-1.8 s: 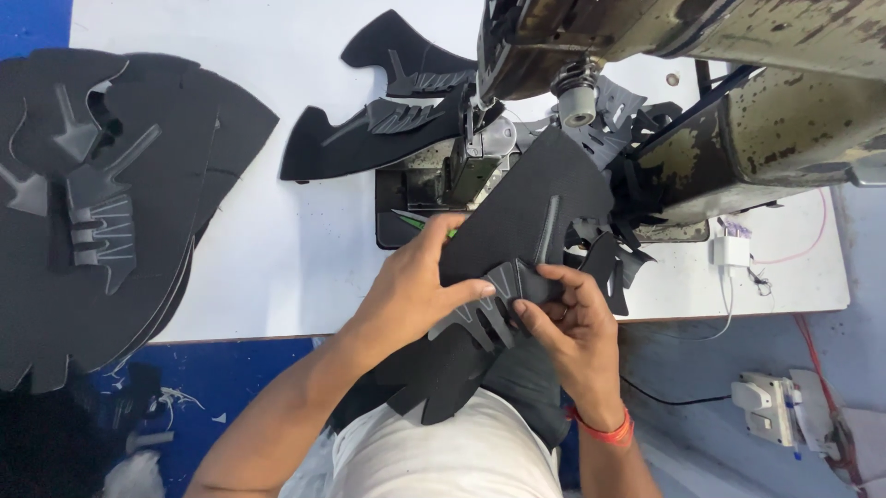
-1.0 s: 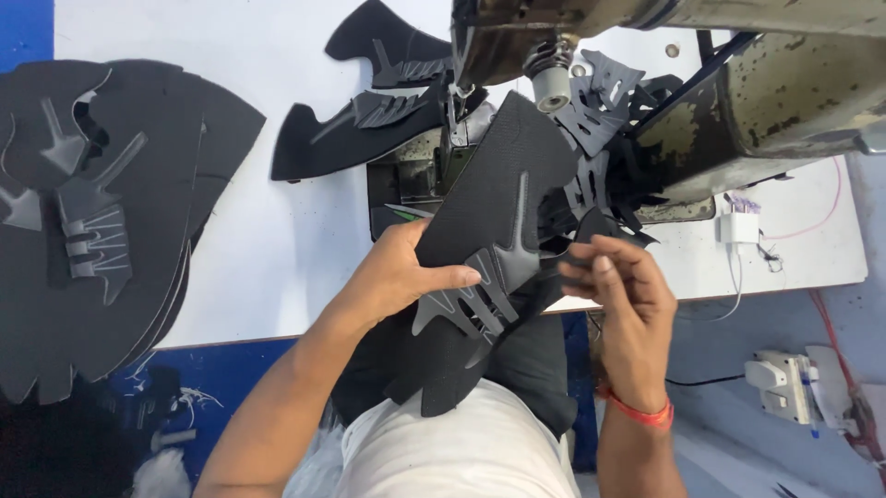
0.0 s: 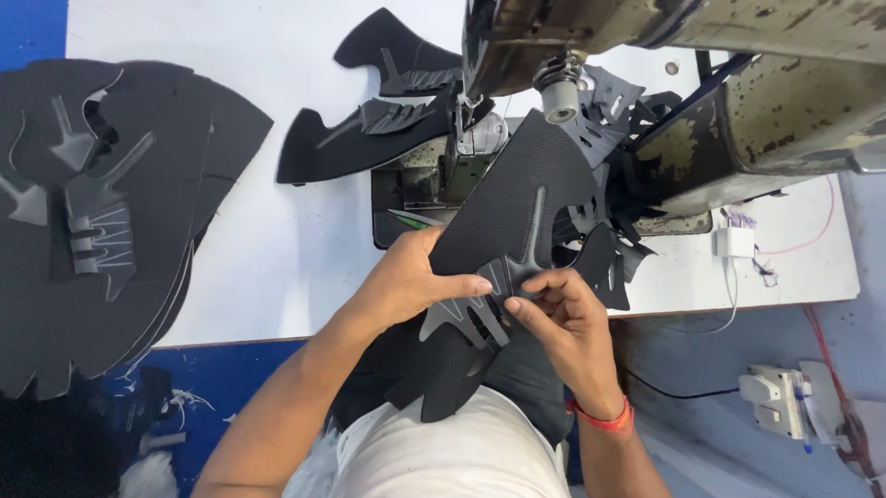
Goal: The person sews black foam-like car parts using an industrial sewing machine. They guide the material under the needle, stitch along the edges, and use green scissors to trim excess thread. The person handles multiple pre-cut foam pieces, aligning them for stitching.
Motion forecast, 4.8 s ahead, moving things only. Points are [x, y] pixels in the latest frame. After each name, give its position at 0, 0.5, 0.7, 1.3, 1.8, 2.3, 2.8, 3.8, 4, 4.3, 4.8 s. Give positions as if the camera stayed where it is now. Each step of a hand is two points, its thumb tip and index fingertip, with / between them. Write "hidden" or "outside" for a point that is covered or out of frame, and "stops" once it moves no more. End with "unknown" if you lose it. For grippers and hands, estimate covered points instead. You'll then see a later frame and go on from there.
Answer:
black foam piece with gray ribbed overlay: [491, 270] [490, 267] [490, 262] [427, 215] [433, 175] [431, 160] [430, 154] [423, 149] [424, 145] [422, 147] [433, 147]
left hand: [484, 290]/[482, 253] [482, 289]/[486, 256] [481, 277]/[485, 253] [425, 196]/[421, 197] [436, 152]/[425, 153] [438, 131]/[445, 126] [442, 168]/[426, 91] [438, 155]/[424, 91] [438, 155]/[424, 91] [444, 156]/[422, 94] [453, 163]/[422, 101]
right hand: [516, 306]/[526, 292] [513, 311]/[506, 291] [510, 307]/[502, 287] [454, 252]/[454, 229] [468, 197]/[467, 174] [469, 164]/[477, 149] [475, 168]/[467, 129] [477, 183]/[449, 146] [481, 173]/[455, 150] [464, 168]/[453, 158] [488, 175]/[484, 135]

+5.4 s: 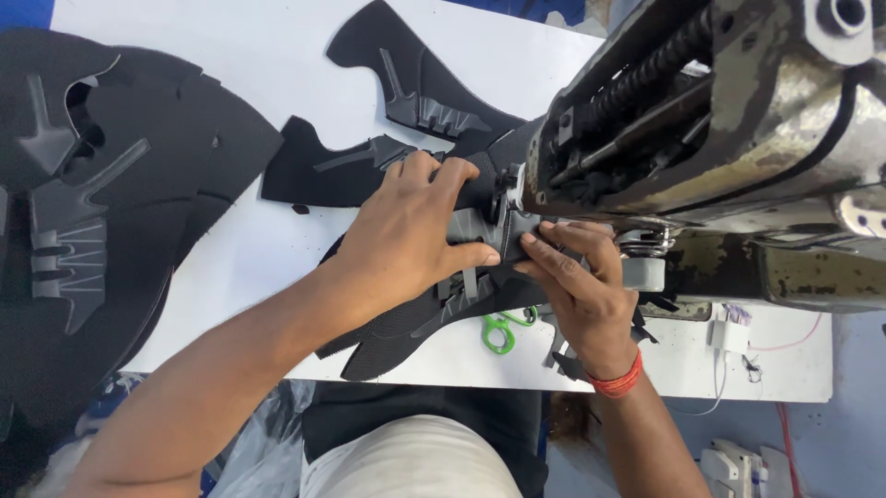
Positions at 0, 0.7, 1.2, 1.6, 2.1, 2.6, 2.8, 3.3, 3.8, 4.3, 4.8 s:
black foam piece with gray ribbed overlay: [473, 232] [477, 229] [476, 226] [476, 219] [477, 206] [475, 192] [476, 196] [480, 226] [464, 210] stops
left hand: [494, 261]/[466, 173] [494, 261]/[468, 173] [493, 259]/[470, 171] [498, 246]/[468, 160] [493, 243]/[470, 145] [484, 232]/[493, 113] [485, 227]/[488, 92] [479, 242]/[476, 215] [486, 243]/[484, 240] [482, 241]/[484, 228] [488, 238]/[493, 231]
right hand: [516, 270]/[524, 237] [515, 268]/[527, 237] [515, 265]/[528, 235] [524, 252]/[530, 220] [524, 237]/[530, 214] [514, 258]/[518, 239] [437, 338]/[420, 337] [553, 315]/[564, 291] [550, 268]/[533, 233] [546, 260]/[517, 222] [546, 256]/[520, 218]

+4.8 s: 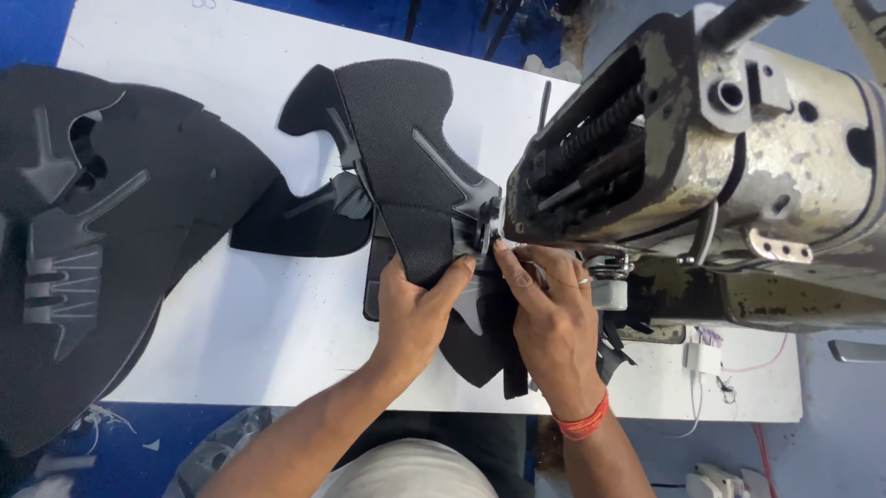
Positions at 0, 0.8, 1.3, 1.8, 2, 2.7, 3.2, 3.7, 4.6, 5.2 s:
black foam piece with gray ribbed overlay: [446, 232] [455, 235] [455, 235] [455, 235] [453, 241] [455, 261] [463, 249] [469, 245] [474, 259] [458, 241]
black foam piece with two curved wings: [336, 169] [326, 194] [316, 204] hidden hidden hidden hidden hidden hidden hidden
green scissors: hidden [476, 392] [394, 309] [433, 319] stops
left hand: [469, 260]/[474, 253] [391, 237]/[380, 242] [385, 245]/[377, 253] [333, 60]/outside [454, 172]/[471, 105] [470, 267]/[441, 200] [469, 225]/[478, 162] [500, 194]/[511, 190] [485, 177]/[457, 119] [470, 276]/[460, 198]
right hand: [523, 277]/[497, 241] [483, 387]/[480, 365] [412, 348]/[433, 326] [489, 351]/[484, 333] [619, 342]/[566, 304] [551, 271]/[496, 243] [542, 276]/[500, 242] [521, 284]/[500, 248] [552, 259]/[551, 247] [516, 280]/[514, 258]

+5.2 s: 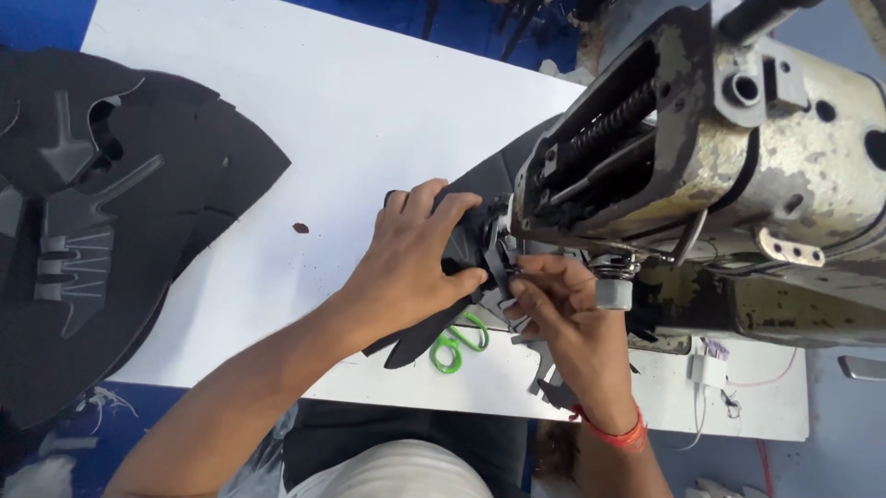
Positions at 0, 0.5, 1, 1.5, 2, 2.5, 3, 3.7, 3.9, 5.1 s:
left hand: [478, 282]/[473, 203] [476, 268]/[485, 209] [475, 242]/[482, 205] [487, 230]/[460, 254] [470, 274]/[477, 225] [482, 220]/[470, 216] [480, 225]/[452, 247] [495, 271]/[490, 225] [491, 270]/[486, 224] [483, 270]/[499, 212]
right hand: [523, 289]/[522, 267] [510, 270]/[511, 251] [508, 281]/[502, 256] [510, 265]/[513, 257] [511, 270]/[515, 259] [507, 283]/[502, 260] [506, 276]/[505, 262] [513, 293]/[499, 270] [529, 293]/[521, 271] [538, 290]/[516, 261]

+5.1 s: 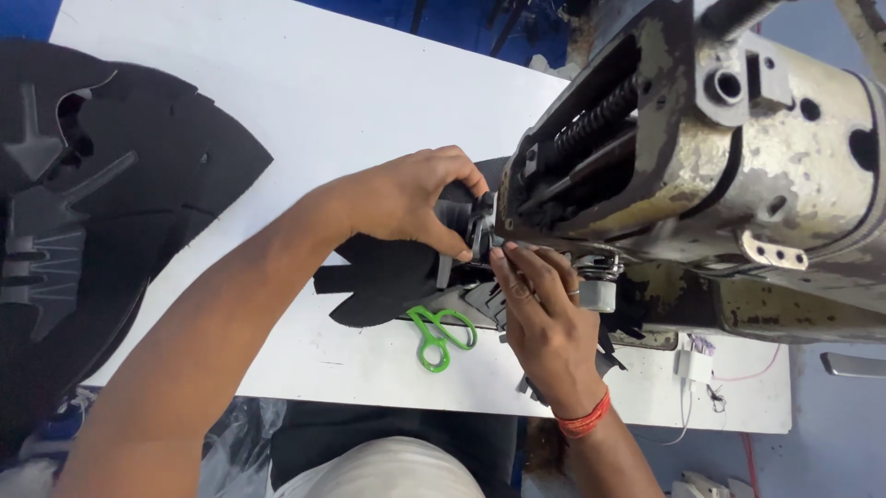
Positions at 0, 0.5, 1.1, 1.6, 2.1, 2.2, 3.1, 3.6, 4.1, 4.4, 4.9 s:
black foam piece with gray ribbed overlay: [446, 238] [450, 232] [445, 242] [443, 229] [439, 223] [439, 221] [430, 251] [425, 255] [423, 257] [426, 223] [463, 227]
left hand: [461, 260]/[477, 200] [461, 257]/[484, 198] [449, 234]/[457, 205] [456, 260]/[453, 265] [455, 252]/[458, 248] [455, 248]/[459, 246] [462, 275]/[458, 269] [462, 282]/[460, 282] [462, 279]/[460, 279] [459, 256]/[448, 227] [468, 223]/[444, 219]
right hand: [516, 280]/[493, 250] [515, 285]/[495, 246] [489, 315]/[469, 310] [523, 290]/[494, 250] [518, 281]/[485, 240] [515, 284]/[491, 244] [560, 283]/[536, 254] [539, 275]/[492, 243] [542, 279]/[492, 244] [530, 290]/[494, 250] [503, 306]/[488, 257]

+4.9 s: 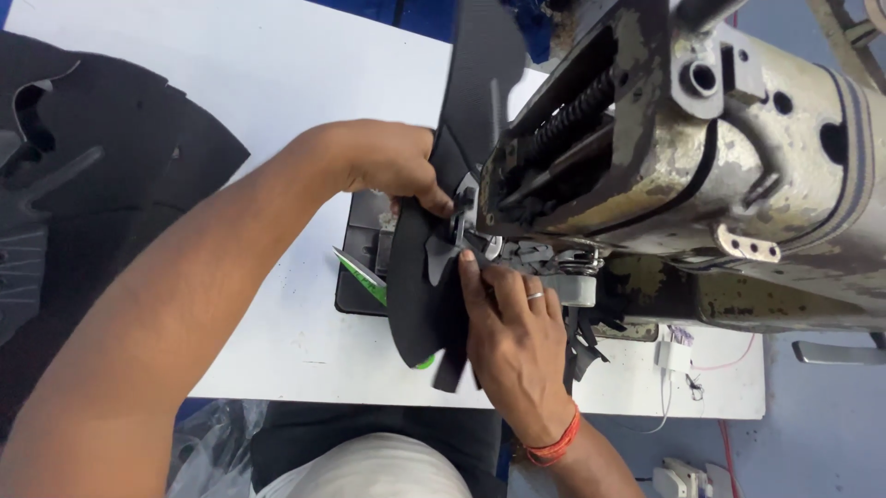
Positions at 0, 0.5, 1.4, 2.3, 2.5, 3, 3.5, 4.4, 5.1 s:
black foam piece with gray ribbed overlay: [440, 221] [439, 220] [427, 236] [427, 231] [426, 236] [426, 239] [421, 234] [427, 235] [428, 236]
left hand: [445, 217]/[421, 213] [448, 211]/[436, 203] [439, 267]/[418, 198] [436, 248]/[427, 200] [431, 238]/[430, 204] [414, 215]/[433, 203] [450, 249]/[430, 200] [448, 253]/[427, 203] [436, 249]/[429, 207]
right hand: [481, 302]/[465, 252] [479, 298]/[459, 254] [468, 273]/[467, 248] [464, 281]/[451, 253] [467, 275]/[457, 248] [467, 265]/[459, 251] [467, 279]/[452, 256] [479, 274]/[479, 254] [470, 271]/[459, 255]

